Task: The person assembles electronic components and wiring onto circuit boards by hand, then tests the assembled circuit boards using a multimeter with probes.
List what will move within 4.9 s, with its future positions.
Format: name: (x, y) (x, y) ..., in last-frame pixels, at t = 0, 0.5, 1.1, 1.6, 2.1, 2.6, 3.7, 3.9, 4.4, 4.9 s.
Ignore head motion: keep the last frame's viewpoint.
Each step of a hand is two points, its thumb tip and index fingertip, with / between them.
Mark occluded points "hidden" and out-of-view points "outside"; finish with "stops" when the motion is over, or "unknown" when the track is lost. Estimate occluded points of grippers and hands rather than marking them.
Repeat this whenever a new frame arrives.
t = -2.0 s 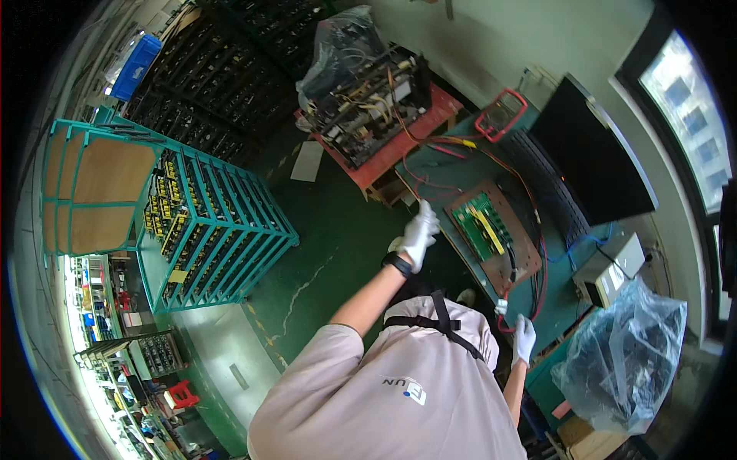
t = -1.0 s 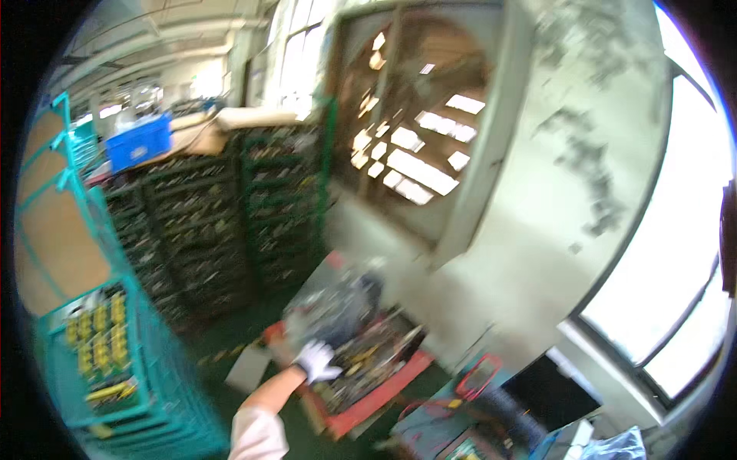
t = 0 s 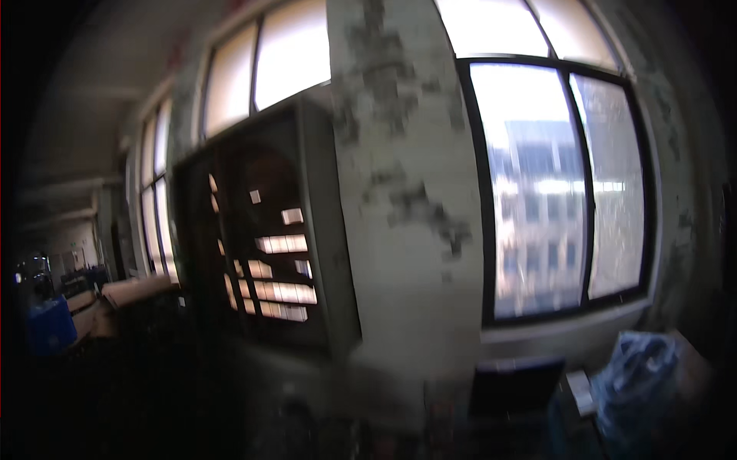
right hand: (467, 354)/(469, 358) outside unknown

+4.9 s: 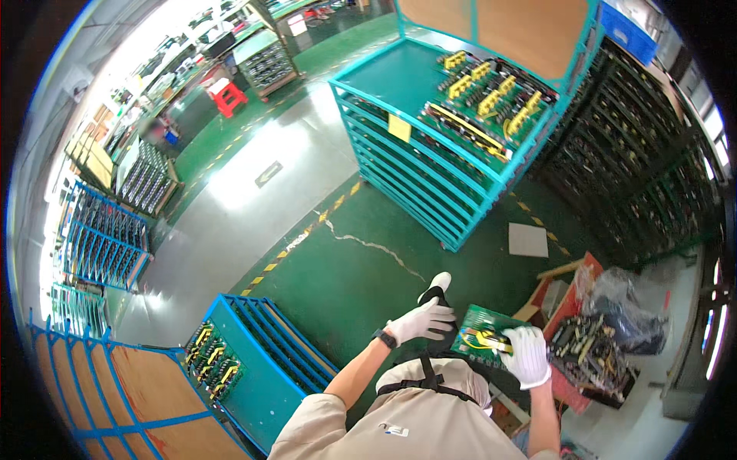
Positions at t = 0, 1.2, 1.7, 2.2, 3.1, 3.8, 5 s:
green circuit board with yellow transformers: (486, 337) (401, 86) (407, 87) (413, 91) (433, 96) (434, 95) (434, 101)
left hand: (434, 299)/(451, 314) (382, 84)/(394, 87) (395, 66)/(404, 73) (438, 56)/(447, 61) (455, 61)/(457, 64) (423, 76)/(432, 72) (458, 70)/(461, 71)
right hand: (504, 352)/(509, 337) (388, 84)/(410, 67) (400, 86)/(415, 77) (405, 90)/(418, 82) (423, 93)/(436, 87) stops

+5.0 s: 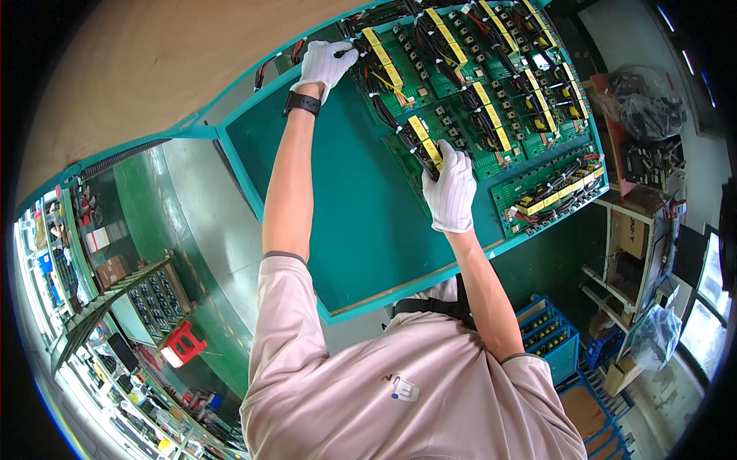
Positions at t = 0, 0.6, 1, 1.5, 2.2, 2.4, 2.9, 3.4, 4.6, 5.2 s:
left hand: (360, 54)/(353, 47) (357, 48)/(352, 45) (353, 43)/(348, 41) (352, 42)/(349, 39) (352, 40)/(347, 38) (353, 40)/(350, 39) (336, 55)/(329, 48) (443, 219)/(469, 217) (606, 329)/(588, 342) (607, 344)/(589, 355)
right hand: (431, 170)/(446, 142) (431, 170)/(446, 144) (429, 163)/(443, 139) (429, 160)/(445, 136) (432, 158)/(447, 136) (434, 157)/(449, 135) (425, 170)/(456, 132) (492, 271)/(527, 243) (550, 356)/(545, 353) (520, 397)/(524, 396)

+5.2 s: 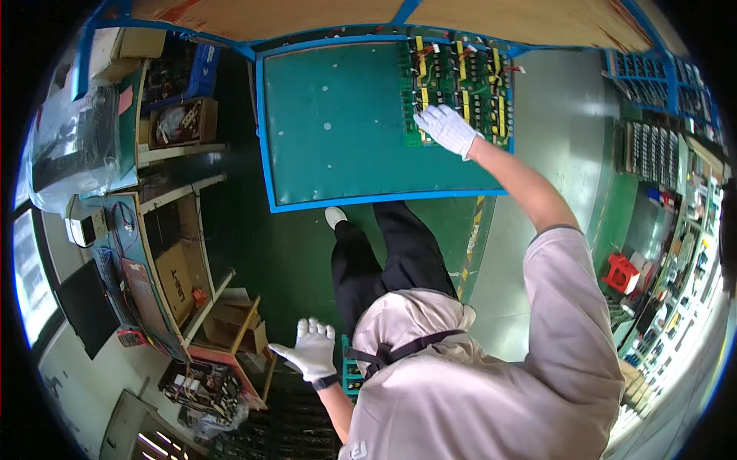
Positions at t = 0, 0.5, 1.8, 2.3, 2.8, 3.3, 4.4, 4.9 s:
green circuit board with yellow transformers: (426, 120) (424, 124) (236, 282) (189, 324) (152, 301) (141, 298) (156, 311) (160, 312)
left hand: (269, 344)/(303, 322) (323, 334)/(349, 314) (226, 303)/(212, 302) (190, 341)/(180, 341) (164, 315)/(160, 313) (156, 325)/(152, 327) (172, 321)/(157, 316) (170, 326)/(155, 320)
right hand: (429, 130)/(418, 118) (417, 119)/(414, 115) (250, 263)/(235, 254) (192, 308)/(179, 304) (147, 293)/(139, 288) (136, 288)/(131, 285) (153, 303)/(147, 299) (156, 301)/(155, 298)

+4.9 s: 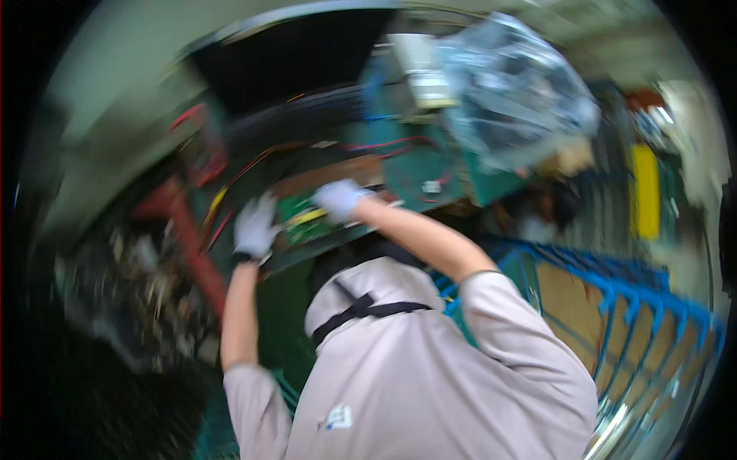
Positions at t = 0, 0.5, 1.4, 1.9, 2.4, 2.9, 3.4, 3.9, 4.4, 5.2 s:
red and black test cable with white connector: (432, 186) (432, 186) (429, 189) (423, 190) (402, 199) (401, 199) (405, 196) (407, 198) stops
left hand: (278, 227)/(275, 195) (268, 229)/(267, 195) (390, 201)/(369, 205) (384, 187)/(401, 180) (381, 192)/(398, 180) (382, 192)/(399, 180) (387, 189)/(403, 179) (384, 191)/(398, 180) (388, 190)/(400, 180) (385, 195)/(391, 190)
right hand: (334, 215)/(329, 205) (324, 216)/(320, 206) (438, 186)/(437, 177) (428, 194)/(429, 200) (409, 203)/(413, 208) (405, 202)/(408, 207) (405, 200)/(405, 204) (408, 199)/(407, 208) (408, 199)/(407, 206) (406, 204)/(403, 210)

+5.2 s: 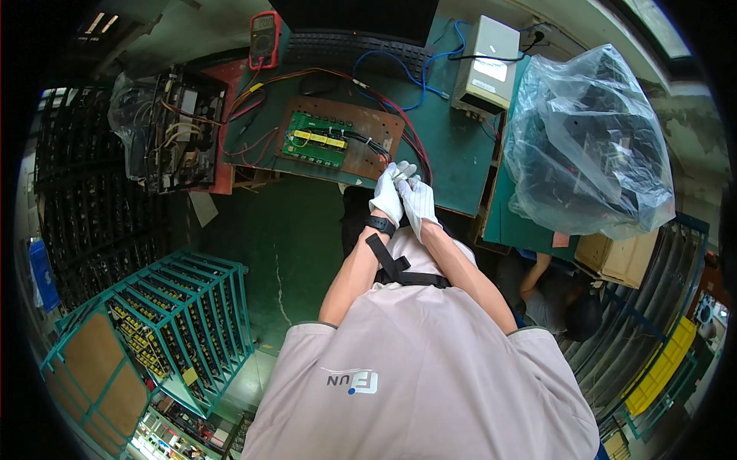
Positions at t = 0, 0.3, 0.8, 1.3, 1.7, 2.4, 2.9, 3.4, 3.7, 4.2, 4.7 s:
left hand: (389, 163)/(402, 163) (385, 159)/(401, 164) (210, 163)/(221, 168) (149, 178)/(149, 169) stops
right hand: (400, 181)/(398, 187) (402, 178)/(400, 181) (472, 199)/(466, 198) (360, 268)/(361, 272) (335, 264)/(335, 270) (338, 261)/(341, 266) (336, 265)/(338, 266) (334, 267)/(331, 270) (344, 265)/(341, 268) (344, 268)/(341, 271) (340, 286)/(339, 290)

